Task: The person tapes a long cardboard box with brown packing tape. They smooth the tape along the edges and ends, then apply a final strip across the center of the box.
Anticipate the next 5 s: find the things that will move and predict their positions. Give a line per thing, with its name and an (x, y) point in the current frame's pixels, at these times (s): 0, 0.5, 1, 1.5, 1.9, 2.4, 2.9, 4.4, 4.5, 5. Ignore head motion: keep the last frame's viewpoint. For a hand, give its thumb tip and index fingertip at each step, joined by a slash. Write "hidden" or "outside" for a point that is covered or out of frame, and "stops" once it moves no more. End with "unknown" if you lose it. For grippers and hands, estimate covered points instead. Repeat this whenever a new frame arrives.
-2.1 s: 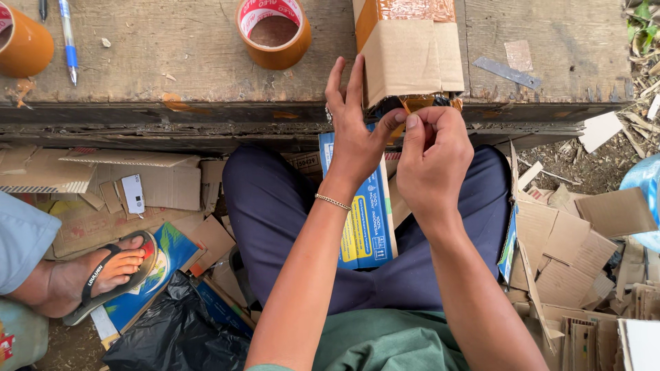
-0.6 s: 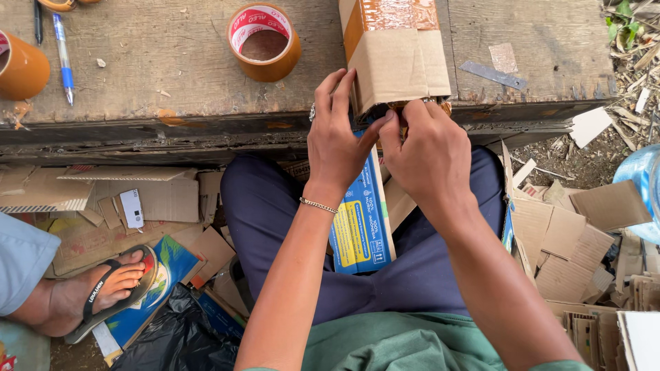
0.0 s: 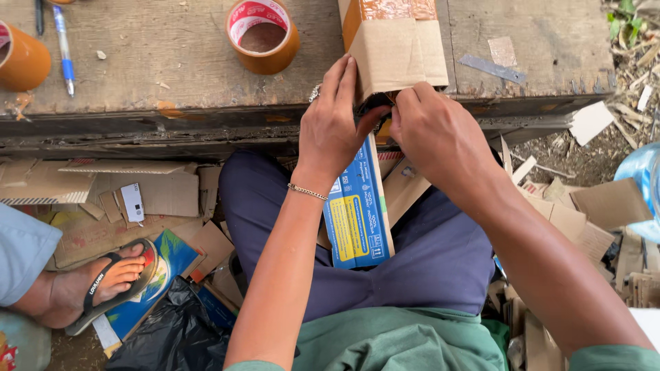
left hand: (386, 109)/(349, 59) (382, 120)/(339, 67) (381, 119)/(343, 64) (380, 115)/(381, 118) (354, 122)/(358, 121) (384, 119)/(347, 82) (395, 116)/(343, 52) (404, 131)/(337, 34) (404, 121)/(337, 28) (400, 112)/(340, 31)
right hand: (393, 115)/(408, 115) (401, 112)/(404, 112) (396, 114)/(405, 112) (404, 120)/(407, 117) (384, 118)/(405, 127) (394, 120)/(405, 122) (395, 122)/(400, 119) (405, 113)/(407, 111) (408, 113)/(406, 111) (405, 118)/(408, 115)

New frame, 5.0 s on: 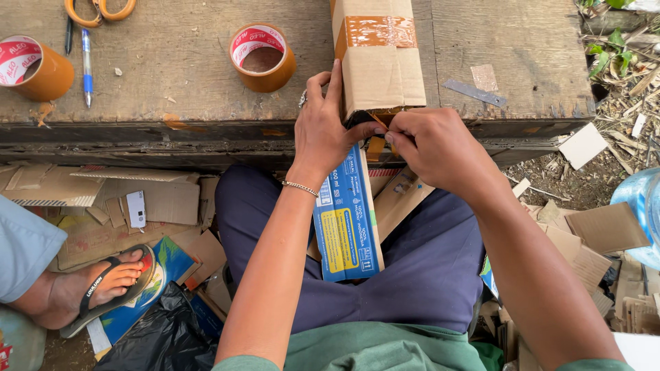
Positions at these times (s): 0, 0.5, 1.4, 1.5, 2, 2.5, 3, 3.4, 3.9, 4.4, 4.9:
left hand: (388, 131)/(334, 59) (379, 131)/(334, 61) (377, 121)/(331, 64) (376, 122)/(331, 67) (385, 141)/(382, 140) (381, 137)/(376, 138) (370, 145)/(370, 147) (377, 149)/(376, 153) (392, 150)/(387, 142) (374, 170)/(372, 157) (369, 134)/(382, 140)
right hand: (389, 137)/(393, 134) (395, 137)/(398, 134) (390, 139)/(396, 135) (393, 138)/(397, 135) (389, 152)/(394, 150) (381, 171)/(385, 165) (383, 156)/(377, 150) (389, 152)/(378, 151) (386, 153)/(395, 131) (397, 139)/(398, 129) (389, 148)/(390, 139)

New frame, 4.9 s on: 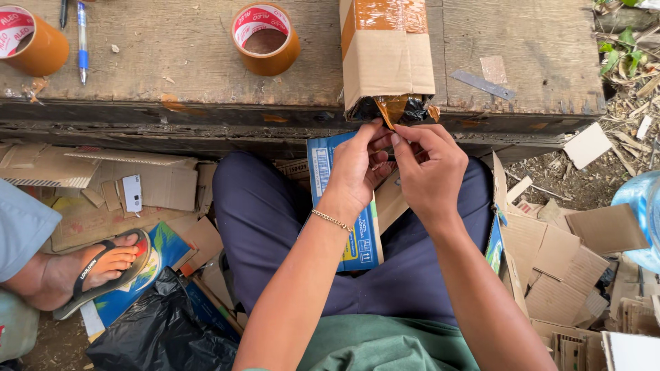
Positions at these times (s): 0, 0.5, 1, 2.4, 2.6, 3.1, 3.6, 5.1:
left hand: (378, 121)/(391, 128) (381, 125)/(392, 128) (382, 126)/(391, 133) (376, 122)/(376, 133) (367, 128)/(364, 150) (392, 162)/(370, 163) (394, 139)/(389, 140) (381, 137)/(381, 144)
right hand: (398, 136)/(399, 127) (389, 165)/(390, 153) (402, 137)/(391, 146) (408, 134)/(411, 150) (405, 148)/(396, 159) (413, 142)/(419, 140) (396, 141)/(393, 142) (398, 141)/(447, 81)

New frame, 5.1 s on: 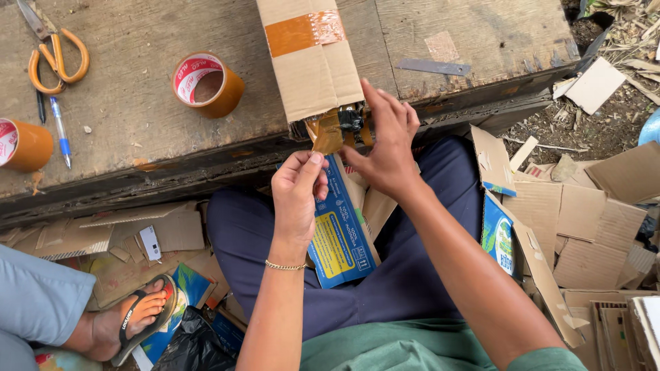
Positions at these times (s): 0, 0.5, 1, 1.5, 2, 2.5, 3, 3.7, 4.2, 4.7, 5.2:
left hand: (317, 156)/(321, 162) (331, 164)/(322, 169) (317, 139)/(304, 126) (335, 143)/(338, 151) (333, 146)/(341, 166) (332, 153)/(333, 176) (345, 183)/(350, 182) (336, 146)/(337, 148) (338, 153)/(342, 162) (335, 163)/(328, 157) (352, 151)/(334, 148)
right hand: (342, 152)/(367, 85) (342, 133)/(362, 75) (343, 128)/(363, 74) (346, 129)/(363, 77) (345, 127)/(361, 78) (345, 129)/(367, 80) (346, 130)/(366, 80) (348, 132)/(366, 80) (340, 128)/(362, 77) (343, 127)/(365, 80) (348, 131)/(364, 85)

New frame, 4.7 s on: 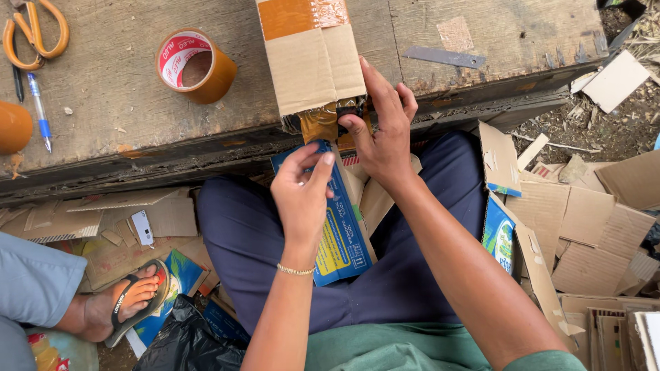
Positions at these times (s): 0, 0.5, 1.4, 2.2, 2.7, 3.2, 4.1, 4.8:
left hand: (329, 156)/(323, 149) (346, 145)/(326, 141) (333, 142)/(335, 142) (276, 146)/(261, 125) (322, 25)/(316, 3) (360, 32)/outside (337, 34)/(346, 2) (336, 30)/(341, 0)
right hand: (339, 118)/(365, 67) (344, 122)/(364, 72) (341, 147)/(339, 144) (339, 118)/(348, 109) (347, 112)/(354, 111) (349, 112)/(354, 112) (351, 111)/(358, 106) (333, 131)/(341, 131)

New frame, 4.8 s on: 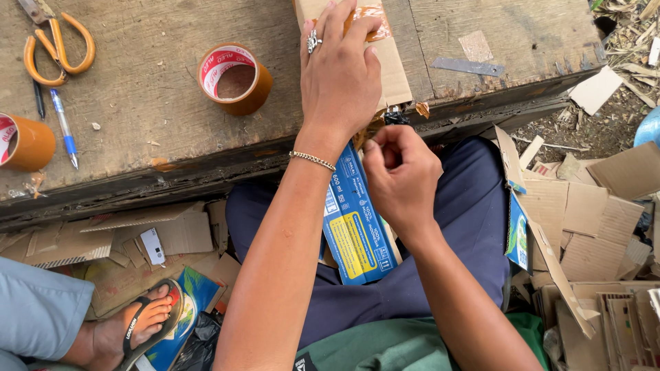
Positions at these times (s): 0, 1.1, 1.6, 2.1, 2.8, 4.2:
long cardboard box with brown tape bands: (354, 52) (354, 52) (354, 52) (354, 52) (350, 28) (270, 28)
left hand: (371, 52)/(375, 25) (370, 54)/(375, 28) (355, 57)/(360, 33) (392, 134)/(375, 131) (382, 138)/(370, 137) (281, 161)/(271, 156)
right hand: (372, 143)/(379, 143) (381, 124)/(386, 124) (394, 122)/(406, 78) (392, 130)/(401, 81) (406, 148)/(395, 91) (294, 157)/(288, 134)

